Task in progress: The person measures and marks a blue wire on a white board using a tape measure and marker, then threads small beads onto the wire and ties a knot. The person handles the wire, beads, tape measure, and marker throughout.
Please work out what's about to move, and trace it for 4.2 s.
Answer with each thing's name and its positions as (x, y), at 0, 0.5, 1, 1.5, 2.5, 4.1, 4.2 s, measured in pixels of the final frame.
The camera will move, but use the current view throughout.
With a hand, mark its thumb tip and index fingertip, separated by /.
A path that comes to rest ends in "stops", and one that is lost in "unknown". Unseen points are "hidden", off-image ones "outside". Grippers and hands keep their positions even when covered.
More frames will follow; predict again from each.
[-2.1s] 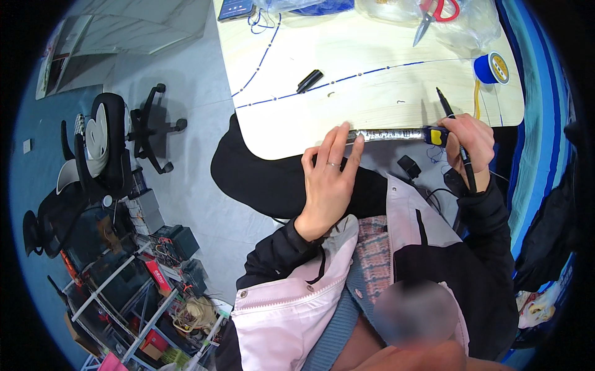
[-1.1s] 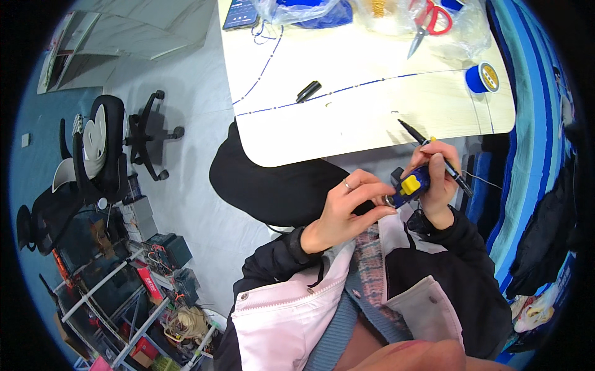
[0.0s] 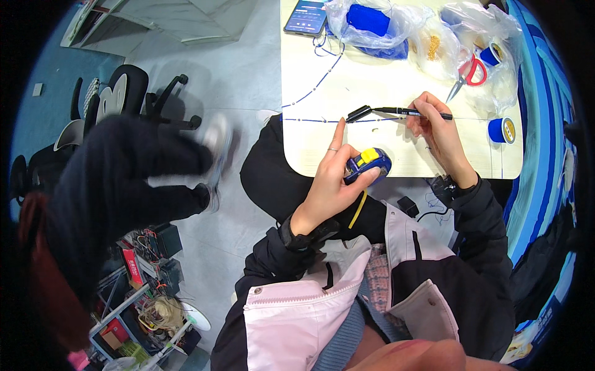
blue and yellow tape measure: (369, 164) (365, 157) (372, 170) (371, 171) (372, 171) (428, 7) (430, 7)
black marker pen: (412, 112) (404, 118) (432, 144) (447, 121) (432, 80) (400, 67) (400, 67)
black marker cap: (359, 113) (365, 122) (404, 138) (426, 122) (414, 70) (420, 73) (420, 73)
blue beaded wire: (340, 122) (340, 122) (340, 122) (340, 122) (340, 122) (369, 117) (369, 118)
left hand: (376, 172)/(359, 162) (372, 168)/(357, 154) (376, 179)/(369, 166) (378, 178)/(368, 168) (377, 175)/(370, 162) (366, 119)/(364, 115) (366, 120)/(364, 117)
right hand: (417, 101)/(414, 112) (418, 98)/(411, 112) (416, 130)/(413, 139) (433, 109)/(429, 123) (416, 84)/(432, 84) (424, 16)/(424, 4) (431, 15)/(429, 4)

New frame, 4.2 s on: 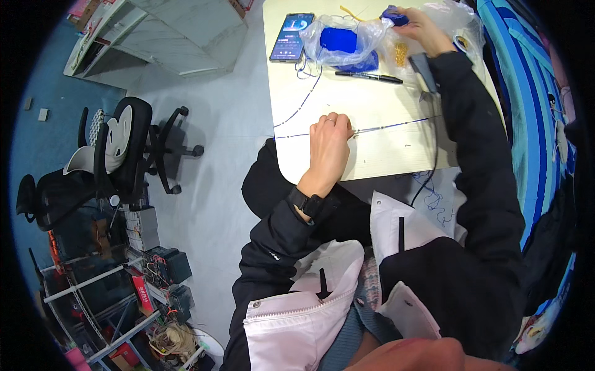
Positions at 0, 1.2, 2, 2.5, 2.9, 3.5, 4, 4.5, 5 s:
blue beaded wire: (356, 131) (368, 169) stops
left hand: (349, 131)/(347, 128) (359, 174)/(357, 169) (364, 174)/(363, 168) (362, 173)/(362, 168) (362, 174)/(362, 169) (360, 174)/(360, 170) stops
right hand: (397, 23)/(394, 13) (393, 169)/(393, 164) (393, 170)/(392, 163) (393, 169)/(392, 163) (394, 170)/(393, 164) stops

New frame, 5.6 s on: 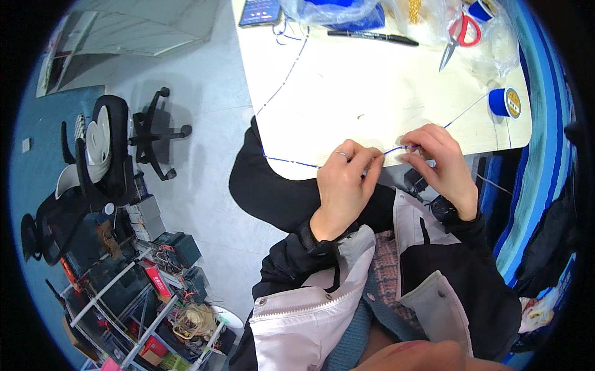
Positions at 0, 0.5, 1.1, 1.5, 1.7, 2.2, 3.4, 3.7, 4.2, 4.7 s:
blue beaded wire: (389, 151) (379, 152) (370, 143) (359, 106) (362, 77) (359, 80) (373, 94) (357, 106) (364, 101) (377, 106)
left hand: (377, 160)/(375, 156) (364, 154)/(368, 143) (356, 159)/(360, 145) (374, 156)/(373, 140) (396, 152)/(391, 132) (265, 120)/(263, 98) (300, 101)/(299, 98) (302, 104)/(303, 100) (325, 104)/(327, 93) (344, 101)/(345, 97)
right hand: (406, 158)/(407, 141) (399, 156)/(398, 139) (452, 104)/(455, 98) (487, 69)/(486, 72) (500, 63)/(501, 63) (506, 71)/(504, 64) (559, 116)/(557, 106) (556, 136)/(556, 124) (546, 146)/(545, 135) (541, 146)/(538, 136)

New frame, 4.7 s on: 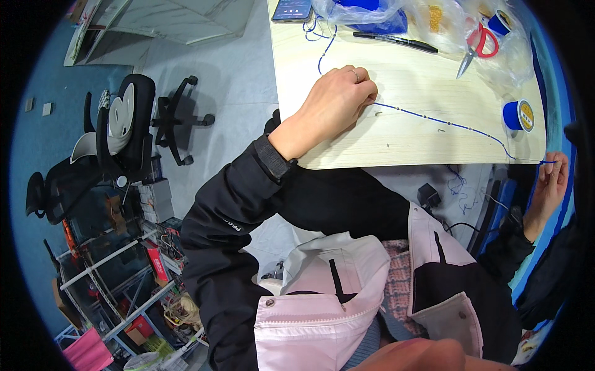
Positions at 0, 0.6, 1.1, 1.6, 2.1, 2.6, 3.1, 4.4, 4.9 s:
blue beaded wire: (398, 109) (392, 101) (390, 100) (389, 102) (386, 100) (393, 103) (394, 103) (398, 104) (406, 105)
left hand: (367, 100)/(368, 96) (352, 90)/(354, 82) (350, 88)/(351, 82) (344, 89)/(348, 81) (344, 88)/(347, 81) (342, 85)/(343, 75) (355, 120)/(365, 92) (448, 159)/(451, 117) (474, 169)/(488, 134)
right hand: (554, 164)/(552, 154) (555, 164)/(554, 154) (553, 164)/(552, 154) (553, 164)/(552, 153) (553, 165)/(552, 154) (555, 165)/(554, 155) (553, 162)/(551, 153) (545, 164)/(541, 160) (544, 164)/(541, 161)

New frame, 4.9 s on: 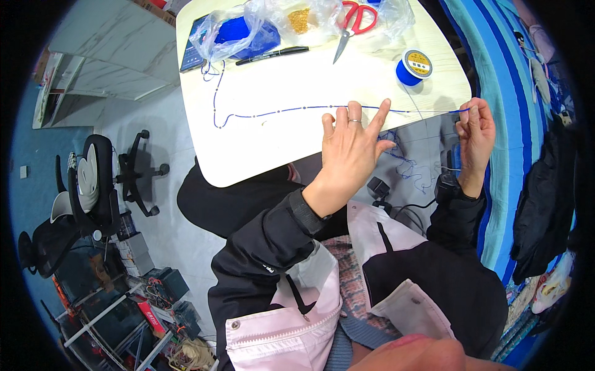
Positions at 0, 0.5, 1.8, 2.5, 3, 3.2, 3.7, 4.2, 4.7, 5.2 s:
blue beaded wire: (293, 109) (300, 107) (303, 107) (302, 107) (302, 107) (302, 107) (303, 106) (330, 115) (282, 110) (282, 110)
left hand: (386, 142)/(385, 101) (388, 143)/(385, 104) (430, 135)/(431, 117) (411, 128)/(405, 116) (399, 126)/(396, 112) (397, 127)/(395, 112) (373, 106)/(373, 105) (308, 128)/(304, 112) (242, 122)/(241, 109) (240, 122)/(236, 108)
right hand: (471, 105)/(467, 103) (471, 105)/(465, 103) (446, 121)/(443, 113) (443, 121)/(441, 121) (458, 117)/(453, 117) (466, 116)/(460, 118) (471, 115)/(458, 128) (466, 123)/(462, 121) (468, 120)/(463, 117) (468, 120)/(463, 115)

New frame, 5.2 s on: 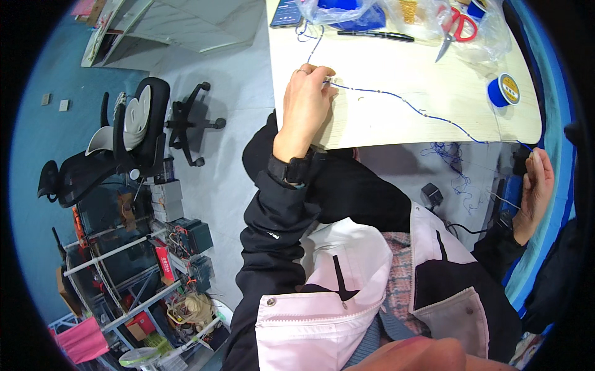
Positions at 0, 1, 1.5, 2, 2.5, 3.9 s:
blue beaded wire: (378, 91) (381, 93) (376, 94) (368, 97) (365, 95) (341, 95)
left hand: (332, 91)/(331, 76) (485, 144)/(492, 139) (472, 141)/(473, 136) (467, 139)/(472, 143) (427, 124)/(432, 133) (408, 100)/(414, 86)
right hand: (534, 156)/(531, 149) (492, 149)/(487, 152) (490, 137)/(484, 145) (493, 139)/(486, 139) (532, 132)/(523, 127) (447, 137)/(442, 138)

